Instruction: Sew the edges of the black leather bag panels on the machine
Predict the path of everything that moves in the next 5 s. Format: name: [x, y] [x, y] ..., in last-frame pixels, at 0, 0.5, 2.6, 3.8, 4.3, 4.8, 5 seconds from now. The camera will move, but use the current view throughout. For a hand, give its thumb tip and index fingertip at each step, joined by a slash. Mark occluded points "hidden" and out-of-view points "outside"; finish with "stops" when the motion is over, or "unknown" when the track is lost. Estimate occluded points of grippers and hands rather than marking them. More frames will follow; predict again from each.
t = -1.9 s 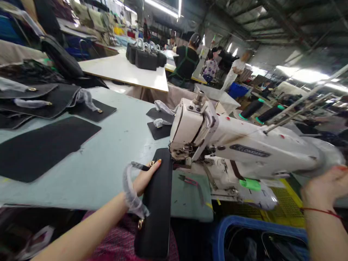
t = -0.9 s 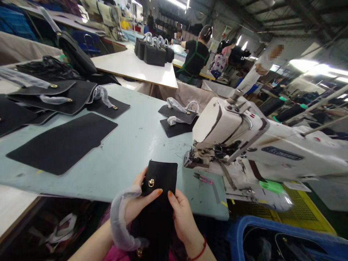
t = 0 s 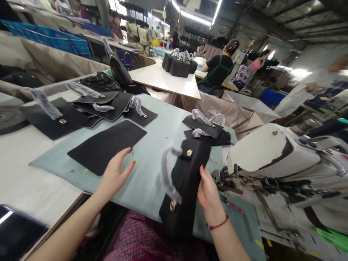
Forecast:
black leather panel with wrapped handle: [185, 187] [218, 157] stops
plain black lining panel: [109, 146] [127, 155] hidden hidden hidden [201, 217] [189, 231]
black leather panel with wrapped handle: hidden hidden [192, 260] [182, 203] [189, 216] [195, 234] [178, 223]
left hand: [135, 160]/[131, 150] [122, 150]/[112, 148] [174, 259]/[167, 239] [175, 212]/[174, 197] [189, 220]/[189, 220] outside/[151, 222] outside/[183, 232]
right hand: [202, 164]/[198, 163] [178, 200]/[172, 197] [247, 231]/[236, 205] [220, 241]/[209, 232] [209, 252]/[203, 238] [205, 235]/[201, 250] outside

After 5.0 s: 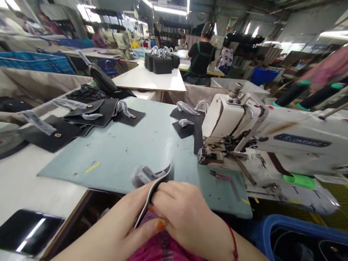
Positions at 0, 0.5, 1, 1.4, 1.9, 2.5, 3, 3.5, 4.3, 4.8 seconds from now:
plain black lining panel: [158, 185] [204, 231] [187, 229] [176, 209] [178, 213] [177, 219] [168, 201] hidden hidden hidden
black leather panel with wrapped handle: [152, 183] [154, 224] [148, 218] [172, 177] [176, 183] [176, 188] [168, 186] [167, 186] [166, 185] [188, 139]
left hand: [152, 227]/[159, 190] [158, 209]/[154, 228] [161, 194]/[164, 195] [153, 186]/[162, 180] [163, 186]/[171, 180] [167, 189]/[174, 191] [157, 190]/[164, 187] unknown
right hand: [153, 206]/[152, 212] [202, 202]/[193, 215] [213, 184]/[192, 172] [191, 187]/[185, 181] [191, 193]/[184, 190] [191, 196]/[184, 197] [165, 189]/[167, 195] [182, 180]/[175, 171] [179, 195]/[174, 206] [199, 162]/[194, 172]

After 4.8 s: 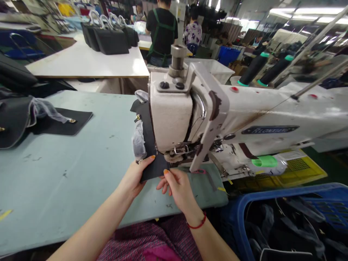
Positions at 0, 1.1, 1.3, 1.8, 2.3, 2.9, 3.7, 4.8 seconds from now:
black leather panel with wrapped handle: [148, 141] [151, 150] [150, 150] [149, 149] [147, 148] [139, 145] [130, 178] [125, 179]
pink thread snips: [198, 172] [198, 172] [198, 172] [198, 172] [198, 172] [198, 172] hidden [173, 179]
left hand: [156, 157]/[157, 156] [160, 159]/[159, 160] [160, 160]/[160, 160] [159, 157]/[160, 157] [158, 156]/[158, 156] [157, 161]/[156, 160] [169, 173]/[180, 175] [151, 113]/[154, 121]
right hand: [165, 169]/[161, 183] [166, 166]/[162, 179] [166, 165]/[162, 179] [166, 162]/[159, 176] [164, 161]/[157, 174] [165, 161]/[159, 175] [181, 167]/[176, 172] [170, 183]/[170, 183]

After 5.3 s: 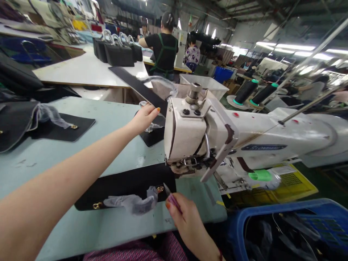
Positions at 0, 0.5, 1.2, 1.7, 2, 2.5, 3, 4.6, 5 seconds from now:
black leather panel with wrapped handle: [126, 188] [127, 189] [127, 198] [124, 193] [123, 189] [126, 191] [126, 189] [142, 179] [138, 181]
pink thread snips: [172, 198] [184, 199] [201, 199] stops
left hand: [158, 108]/[156, 116] outside/[156, 260] [150, 198]/[152, 193] [147, 188]/[153, 182] [148, 187]/[151, 181] [149, 187]/[154, 174] [150, 188]/[152, 178] unknown
right hand: [168, 203]/[167, 209] [180, 185]/[174, 185] [172, 184]/[178, 197] [172, 177]/[177, 190] [172, 192]/[174, 208] [173, 198]/[170, 216] [171, 199]/[169, 217] [169, 174]/[171, 191] [169, 175]/[170, 189]

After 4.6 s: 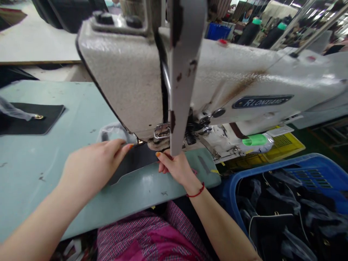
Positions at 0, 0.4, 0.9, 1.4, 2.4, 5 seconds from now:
black leather panel with wrapped handle: [125, 161] [121, 164] [120, 165] [116, 167] [118, 165] [159, 205]
right hand: [156, 152]/[161, 168] [156, 153]/[160, 166] [158, 154]/[158, 168] [158, 155]/[163, 167] [159, 151]/[157, 160] [156, 154]/[165, 167]

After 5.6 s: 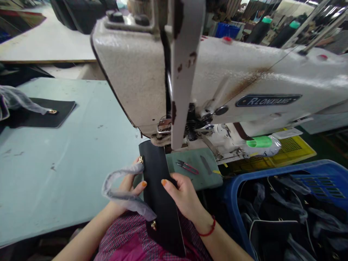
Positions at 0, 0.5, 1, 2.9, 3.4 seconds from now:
black leather panel with wrapped handle: [160, 197] [158, 203] [154, 206] [151, 174] [150, 169]
left hand: [146, 180]/[145, 163] [156, 173]/[152, 171] [154, 171]/[153, 170] [151, 138]/[150, 134] [155, 144]/[155, 146]
right hand: [164, 180]/[168, 191] [166, 184]/[163, 186] [169, 179]/[176, 195] [161, 148]/[167, 163] [161, 147]/[167, 163]

